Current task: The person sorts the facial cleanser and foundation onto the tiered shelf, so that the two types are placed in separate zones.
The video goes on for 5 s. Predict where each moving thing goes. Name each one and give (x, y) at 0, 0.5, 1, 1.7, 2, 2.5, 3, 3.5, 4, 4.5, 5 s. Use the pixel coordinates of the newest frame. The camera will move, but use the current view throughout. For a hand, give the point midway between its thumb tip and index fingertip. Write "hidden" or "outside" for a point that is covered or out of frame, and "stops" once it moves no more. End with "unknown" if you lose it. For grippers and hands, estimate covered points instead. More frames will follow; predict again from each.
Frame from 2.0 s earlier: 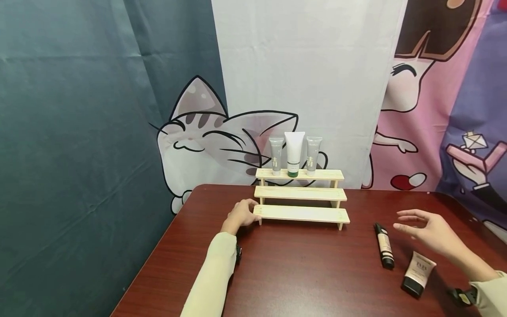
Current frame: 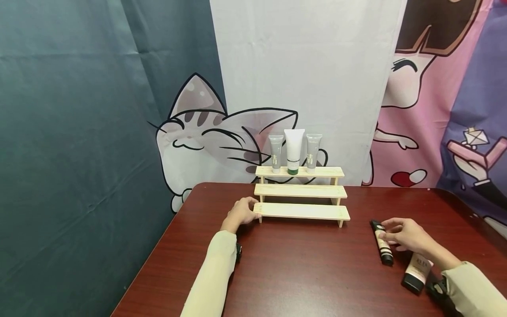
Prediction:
slim black and beige foundation tube: (383, 242) (381, 243) (381, 241) (372, 226) (365, 220) (351, 207) (339, 200) (323, 194) (312, 188) (300, 184) (290, 179)
right hand: (382, 233) (379, 234) (378, 232) (369, 216) (363, 209) (352, 198) (340, 191) (325, 185) (315, 181) (302, 177) (291, 173)

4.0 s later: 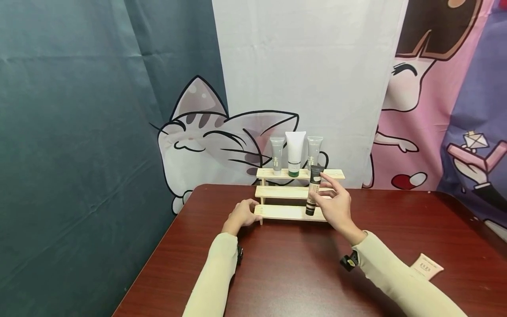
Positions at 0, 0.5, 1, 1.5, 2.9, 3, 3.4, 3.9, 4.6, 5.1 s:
slim black and beige foundation tube: (313, 190) (301, 186) (291, 181) (282, 178) (278, 177) stops
right hand: (316, 183) (303, 179) (292, 175) (283, 172) (278, 175) stops

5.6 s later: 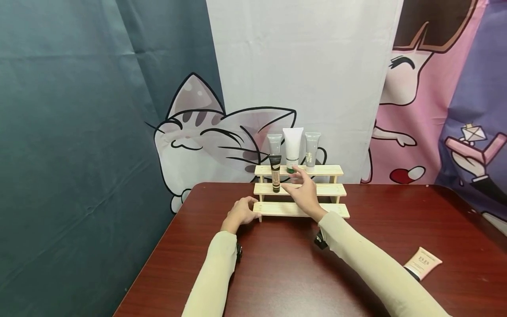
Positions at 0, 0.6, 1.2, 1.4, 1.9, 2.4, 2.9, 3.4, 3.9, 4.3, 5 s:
right hand: (286, 175) (297, 180) (307, 183) (310, 185) (319, 190) (337, 199) (355, 206) (373, 215) (393, 224) (407, 234) (416, 245)

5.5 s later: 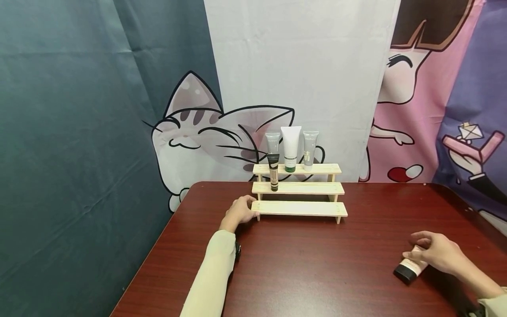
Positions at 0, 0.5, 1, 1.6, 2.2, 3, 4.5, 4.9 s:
wide pale pink DD cream tube with black cap: (413, 265) (412, 263) (413, 262) (406, 255) (394, 249) (372, 234) (333, 201) (326, 194)
right hand: (410, 246) (412, 248) (407, 248) (398, 239) (387, 230) (368, 218) (335, 186) (329, 180)

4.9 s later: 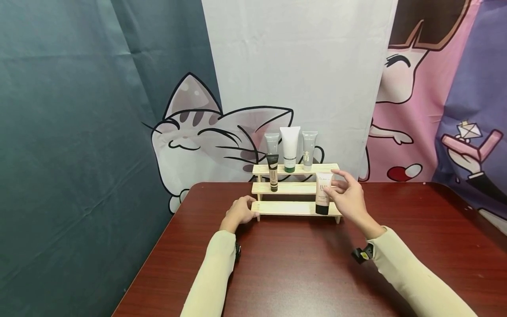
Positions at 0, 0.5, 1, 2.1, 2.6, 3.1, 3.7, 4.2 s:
wide pale pink DD cream tube with black cap: (323, 194) (317, 183) (311, 176) stops
right hand: (328, 180) (323, 171) (316, 165) (315, 168) (318, 172) (311, 177) stops

